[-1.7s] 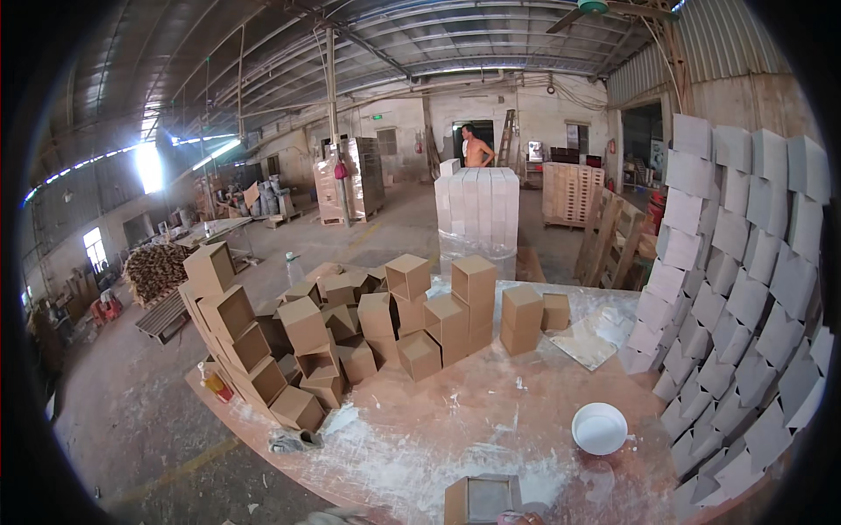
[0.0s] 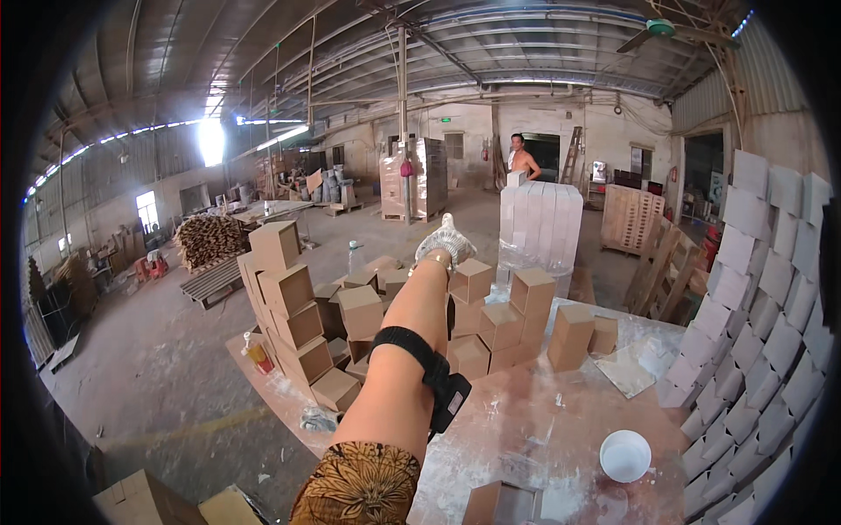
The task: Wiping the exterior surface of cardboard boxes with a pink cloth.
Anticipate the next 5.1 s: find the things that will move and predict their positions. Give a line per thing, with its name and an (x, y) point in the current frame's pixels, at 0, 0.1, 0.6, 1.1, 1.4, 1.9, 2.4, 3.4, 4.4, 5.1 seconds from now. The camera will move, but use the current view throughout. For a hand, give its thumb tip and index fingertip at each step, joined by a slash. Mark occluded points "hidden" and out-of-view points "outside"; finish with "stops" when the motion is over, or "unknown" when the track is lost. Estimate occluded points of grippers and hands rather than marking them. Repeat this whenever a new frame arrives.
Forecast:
pink cloth: hidden hidden hidden hidden hidden hidden outside (534, 496) (558, 523) outside
left hand: (468, 243)/(451, 226) (459, 237)/(440, 223) (243, 360)/(237, 359) (151, 377)/(139, 366) (236, 399)/(228, 394) (462, 507)/(472, 499) (477, 496)/(485, 498) (467, 472)/(472, 491) (465, 478)/(479, 490) (464, 478)/(471, 504)
right hand: outside outside outside outside outside outside outside (535, 503)/(534, 497) outside/(547, 519) outside/(548, 524)

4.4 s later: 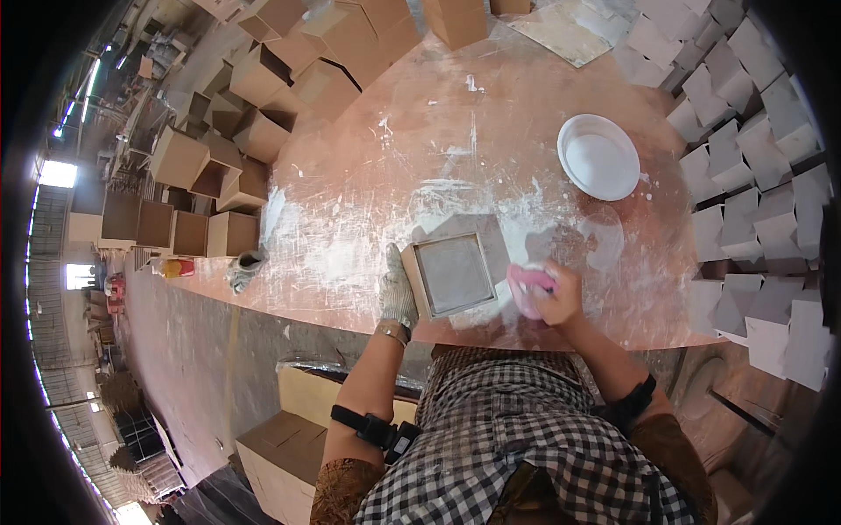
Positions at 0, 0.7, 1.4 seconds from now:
pink cloth: (528, 287) (516, 305) (432, 248)
left hand: (388, 249)/(422, 248) (391, 247)/(422, 270) (415, 251)/(409, 257)
right hand: (525, 297)/(511, 284) (516, 304)/(515, 290) (440, 233)/(443, 225)

